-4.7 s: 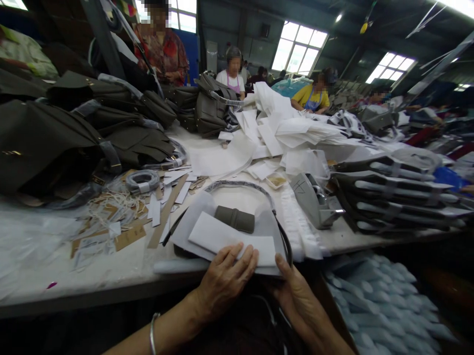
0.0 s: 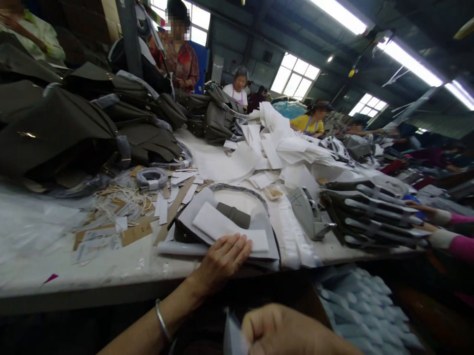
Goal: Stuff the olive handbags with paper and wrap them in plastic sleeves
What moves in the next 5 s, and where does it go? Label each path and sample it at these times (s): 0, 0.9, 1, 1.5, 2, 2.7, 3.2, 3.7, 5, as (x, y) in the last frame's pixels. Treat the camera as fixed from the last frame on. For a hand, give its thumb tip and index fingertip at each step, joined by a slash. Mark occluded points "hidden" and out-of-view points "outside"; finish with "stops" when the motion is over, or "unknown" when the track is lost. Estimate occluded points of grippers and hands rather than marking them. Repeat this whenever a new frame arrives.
olive handbag with white foam padding: (226, 229) (226, 229) (226, 229) (226, 229) (226, 225) (226, 220) (220, 228) (221, 218) (224, 226)
clear plastic strip: (234, 335) (260, 260) (259, 257) (256, 260) (249, 248) (245, 235) (241, 225) (246, 229) (257, 239)
left hand: (242, 256)/(252, 245) (243, 255)/(258, 247) (245, 256)/(259, 248) (243, 255)/(256, 247) (238, 250)/(254, 242) (223, 246)/(231, 229) unknown
right hand: (251, 354)/(249, 348) (257, 196)/(262, 197) (255, 195)/(260, 195) (253, 198)/(256, 200) (253, 206)/(256, 203) unknown

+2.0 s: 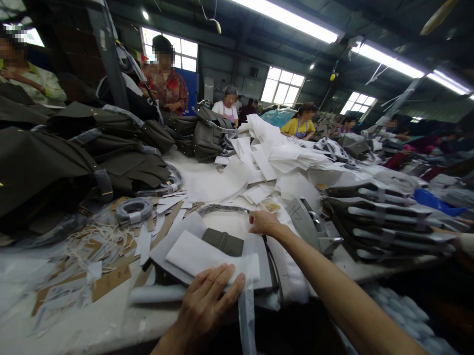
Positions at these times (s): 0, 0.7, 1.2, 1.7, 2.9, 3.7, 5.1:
olive handbag with white foam padding: (213, 258) (211, 254) (212, 258) (206, 252) (214, 257) (214, 260) (218, 259)
clear plastic strip: (247, 278) (240, 264) (233, 253) (230, 267) (250, 272) (251, 287) (254, 281)
left hand: (225, 294)/(244, 280) (203, 294)/(210, 270) unknown

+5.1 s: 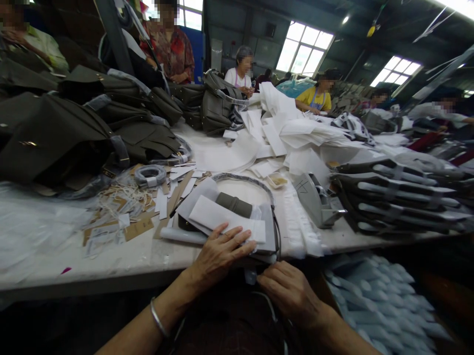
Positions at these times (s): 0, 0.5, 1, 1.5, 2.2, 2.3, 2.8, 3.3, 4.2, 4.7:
clear plastic strip: (257, 237) (257, 228) (258, 224) (258, 227) (260, 217) (258, 219) (257, 231) (256, 234) (257, 220) (255, 215)
left hand: (241, 253)/(254, 246) (245, 251)/(254, 240) (245, 241)/(257, 232) (246, 240)/(257, 230) (254, 243)/(258, 233) (253, 239)/(259, 233) (253, 239)/(259, 233) (251, 240)/(257, 235) (248, 239)/(254, 232) (254, 242)/(253, 234)
right hand: (265, 285)/(255, 282) (257, 268)/(249, 267) (261, 267)/(251, 259) (261, 274)/(251, 277) (260, 233)/(255, 231) (270, 202)/(262, 195) (252, 208)/(247, 201) (278, 269)/(275, 254) (262, 242)/(248, 241) (251, 225)/(250, 230)

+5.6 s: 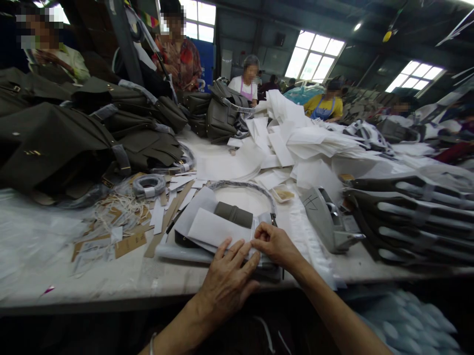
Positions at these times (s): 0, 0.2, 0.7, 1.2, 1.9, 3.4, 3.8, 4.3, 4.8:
clear plastic strip: (259, 237) (260, 237) (257, 240) (258, 239) (259, 241) (260, 255) (259, 244) (259, 235) (257, 235)
small piece of clear tape: hidden hidden hidden (354, 235) (282, 245) (250, 248) (248, 241) (254, 247) (253, 244)
left hand: (259, 282)/(262, 254) (261, 284)/(263, 253) (259, 279)/(262, 253) (249, 270)/(261, 253) (259, 286)/(264, 254) (259, 283)/(265, 254) (259, 275)/(263, 253) (258, 272)/(264, 250) (257, 271)/(263, 252)
right hand: (253, 243)/(257, 241) (254, 241)/(257, 239) (355, 224)/(356, 226) (358, 220)/(360, 226) (290, 250)/(292, 253) (259, 253)/(256, 254) (263, 244)/(247, 240) (258, 246)/(256, 242) (253, 246)/(253, 241)

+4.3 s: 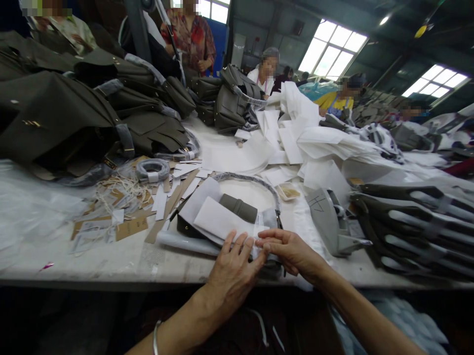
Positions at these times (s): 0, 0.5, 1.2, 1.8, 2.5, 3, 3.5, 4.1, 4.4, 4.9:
olive handbag with white foam padding: (230, 226) (230, 225) (231, 227) (231, 226) (231, 226) (228, 225) (228, 227) (235, 218) (250, 226) (249, 225)
clear plastic strip: (263, 232) (262, 231) (264, 233) (265, 234) (262, 236) (262, 236) (263, 235) (265, 219) (284, 229) (282, 228)
left hand: (260, 269)/(268, 247) (259, 267)/(266, 249) (258, 282)/(263, 247) (257, 266)/(261, 248) (258, 266)/(261, 249) (257, 267)/(262, 247) (241, 265)/(257, 239) (188, 234)/(209, 217) (211, 243)/(228, 226) (210, 242)/(221, 229)
right hand: (262, 243)/(259, 238) (257, 242)/(256, 236) (258, 245)/(254, 235) (268, 241)/(257, 233) (276, 219)/(276, 202) (258, 222)/(264, 203) (261, 262)/(257, 238) (267, 249)/(259, 232) (240, 246)/(233, 224) (235, 242)/(226, 224)

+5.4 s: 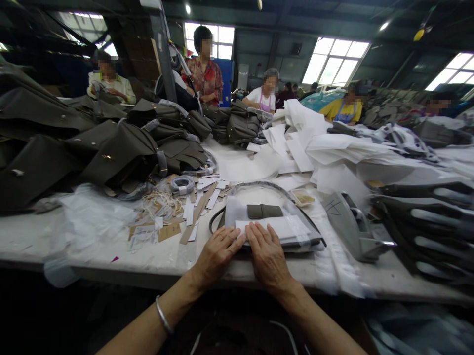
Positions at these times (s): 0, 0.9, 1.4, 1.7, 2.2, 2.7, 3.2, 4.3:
olive handbag with white foam padding: (266, 226) (268, 226) (273, 225) (271, 223) (259, 225) (259, 224) (254, 219) (253, 225)
clear plastic strip: (298, 230) (299, 231) (305, 231) (303, 232) (291, 229) (290, 231) (284, 221) (291, 228)
left hand: (232, 246)/(245, 237) (230, 243)/(246, 233) (234, 236)/(253, 224) (235, 243)/(251, 227) (226, 242)/(240, 235) (220, 242)/(232, 227) (218, 238)/(223, 222) (217, 239)/(232, 228)
right hand: (256, 245)/(245, 228) (254, 246)/(245, 229) (253, 244)/(253, 220) (256, 239)/(250, 225) (289, 210)/(285, 201) (296, 202)/(301, 202) (321, 214)/(322, 216) (256, 340)/(280, 334)

